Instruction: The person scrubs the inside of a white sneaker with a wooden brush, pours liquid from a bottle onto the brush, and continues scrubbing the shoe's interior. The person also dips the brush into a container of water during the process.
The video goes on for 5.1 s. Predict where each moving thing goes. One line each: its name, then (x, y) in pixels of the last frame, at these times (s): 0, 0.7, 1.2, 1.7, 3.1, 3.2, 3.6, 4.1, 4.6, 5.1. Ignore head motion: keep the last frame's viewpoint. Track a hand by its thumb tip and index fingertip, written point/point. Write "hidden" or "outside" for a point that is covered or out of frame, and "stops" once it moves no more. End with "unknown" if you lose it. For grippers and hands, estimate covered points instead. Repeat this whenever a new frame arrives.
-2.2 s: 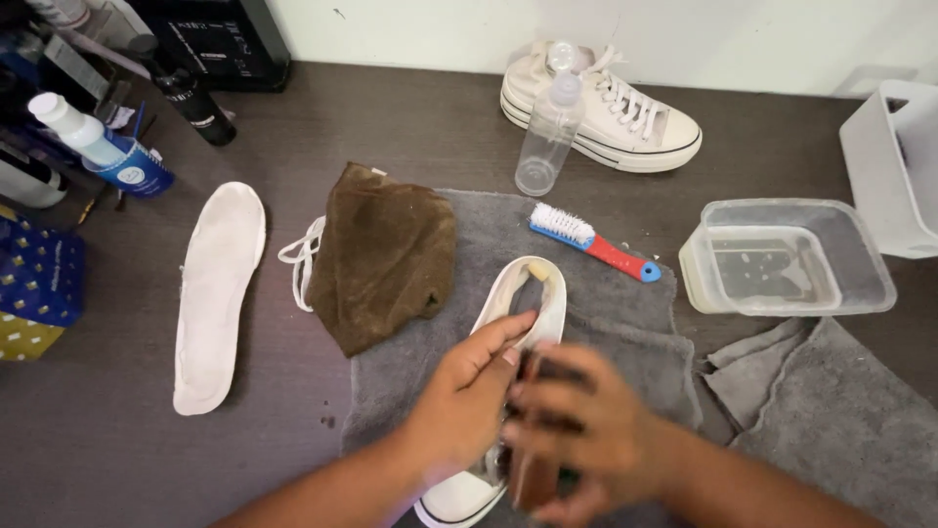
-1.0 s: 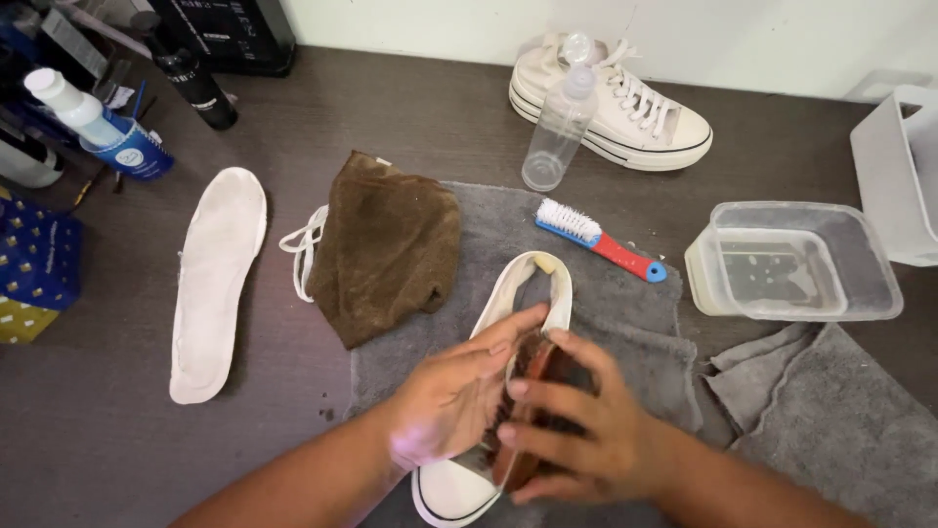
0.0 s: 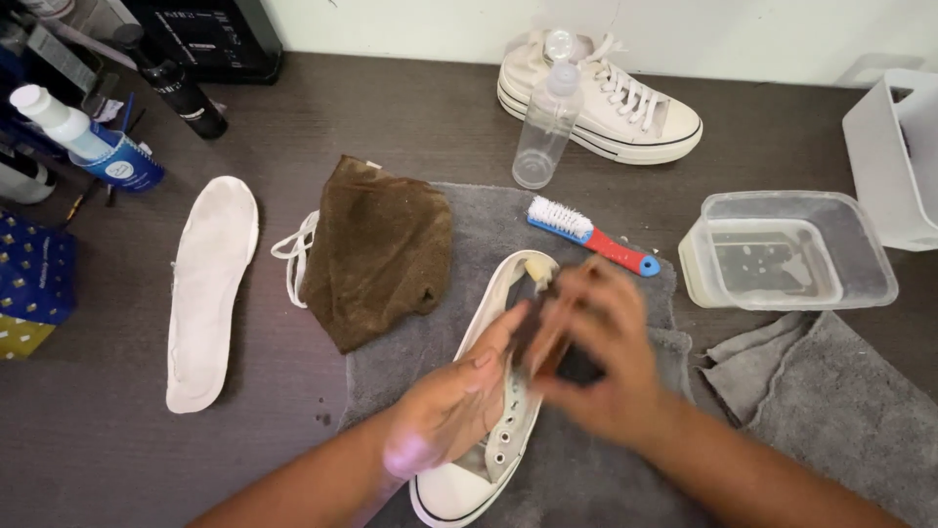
wooden shoe brush: (551, 326) (551, 329) (811, 306) (821, 250) (860, 220) (870, 223) (904, 220) (891, 218) stops
left hand: (495, 360)/(534, 306) (495, 359)/(538, 305) (521, 350)/(544, 312) (510, 355)/(528, 316) stops
right hand: (525, 389)/(549, 307) (530, 404)/(543, 322) (772, 413)/(866, 287) (783, 276)/(836, 217) (782, 253)/(834, 209) (781, 253)/(843, 216) (794, 252)/(861, 224) (789, 254)/(850, 226) stops

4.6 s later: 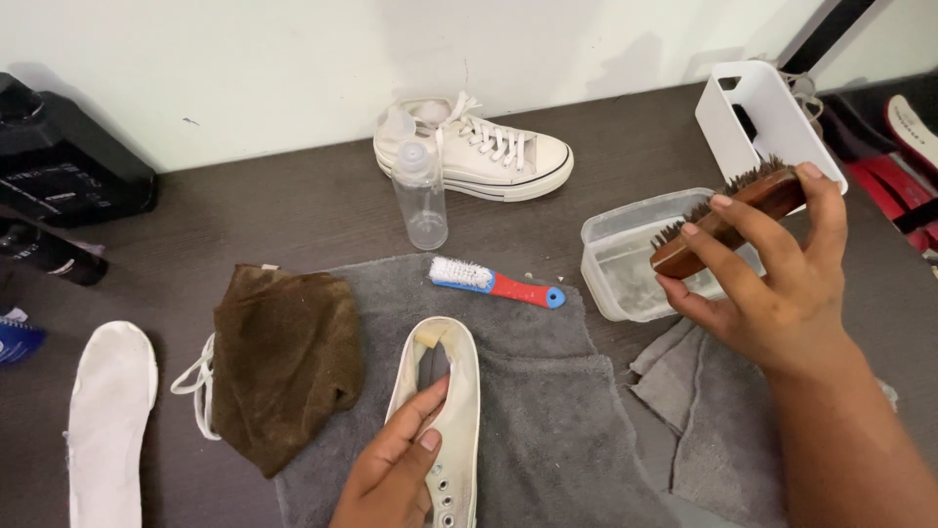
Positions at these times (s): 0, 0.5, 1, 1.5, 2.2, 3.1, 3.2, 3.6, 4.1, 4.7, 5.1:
right hand: (658, 265)/(694, 234) (659, 265)/(697, 232) (660, 267)/(695, 234) (659, 265)/(696, 233) (660, 265)/(695, 230) (659, 268)/(698, 232) (660, 265)/(701, 227) (716, 250)/(755, 200) (755, 233)/(739, 209) (771, 225)/(745, 208) (772, 225)/(746, 206)

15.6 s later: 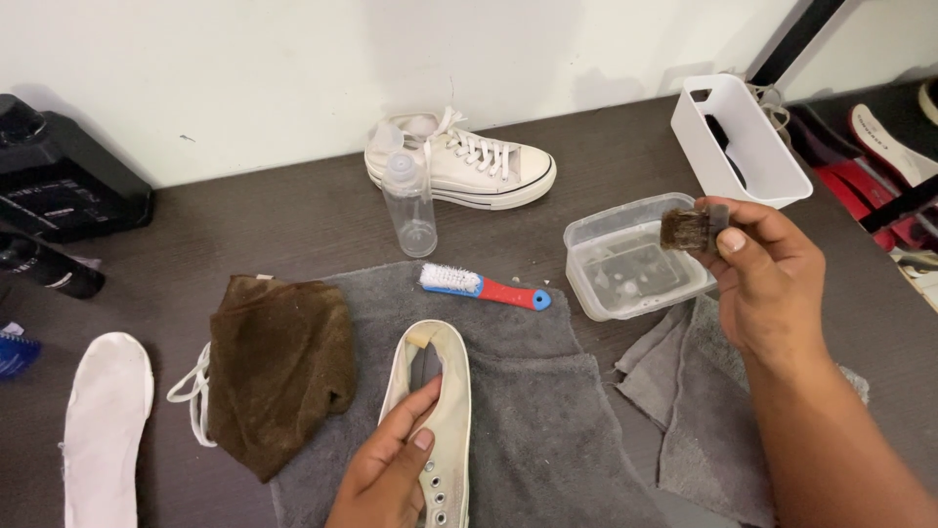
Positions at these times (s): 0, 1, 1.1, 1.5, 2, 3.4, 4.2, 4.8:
wooden shoe brush: (696, 229) (694, 229) (696, 229) (695, 230) (693, 230) (714, 237) (697, 237) (455, 482)
right hand: (726, 231)/(718, 209) (723, 232)/(716, 209) (724, 232)/(716, 207) (723, 232)/(714, 206) (721, 233)/(712, 206) (740, 260)/(749, 202) (712, 251)/(722, 206) outside/(441, 489)

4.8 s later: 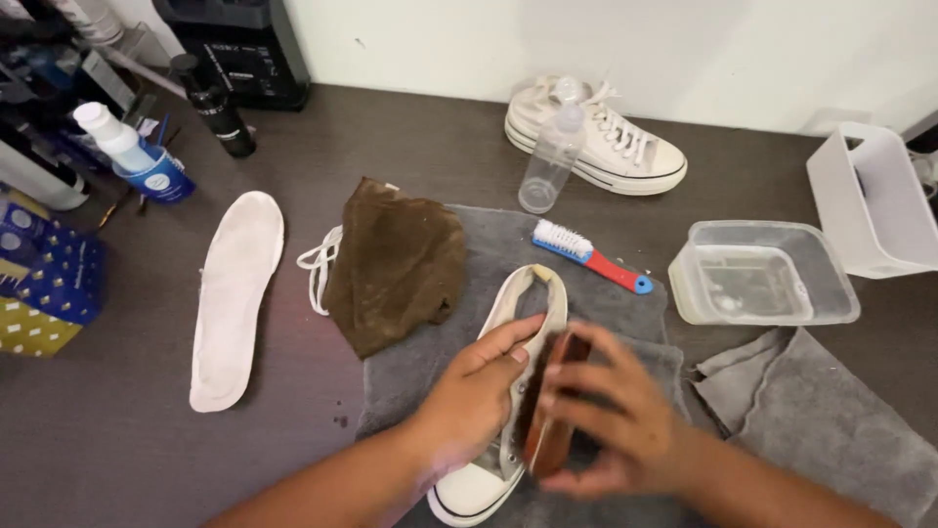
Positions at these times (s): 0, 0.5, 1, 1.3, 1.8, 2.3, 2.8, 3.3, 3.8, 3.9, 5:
wooden shoe brush: (554, 405) (575, 318) (536, 413) (543, 403) (561, 350) (538, 378) (560, 333) (546, 364) (555, 348) (564, 331) (547, 368)
left hand: (526, 352)/(545, 319) (527, 351)/(548, 319) (522, 343)/(547, 318) (525, 347)/(548, 318) (526, 346)/(544, 317) (509, 341)/(541, 319) (515, 343)/(550, 316) (521, 348)/(551, 316) (517, 350)/(547, 319) (520, 347)/(548, 320) (526, 356)/(540, 319)
right hand: (545, 486)/(547, 404) (554, 374)/(576, 306) (524, 499)/(524, 431) (529, 480)/(524, 416) (543, 427)/(551, 358) (529, 459)/(531, 388) (543, 402)/(557, 331) (530, 438)/(534, 365) (538, 421)/(548, 349) (539, 402)/(555, 333) (533, 436)/(532, 385)

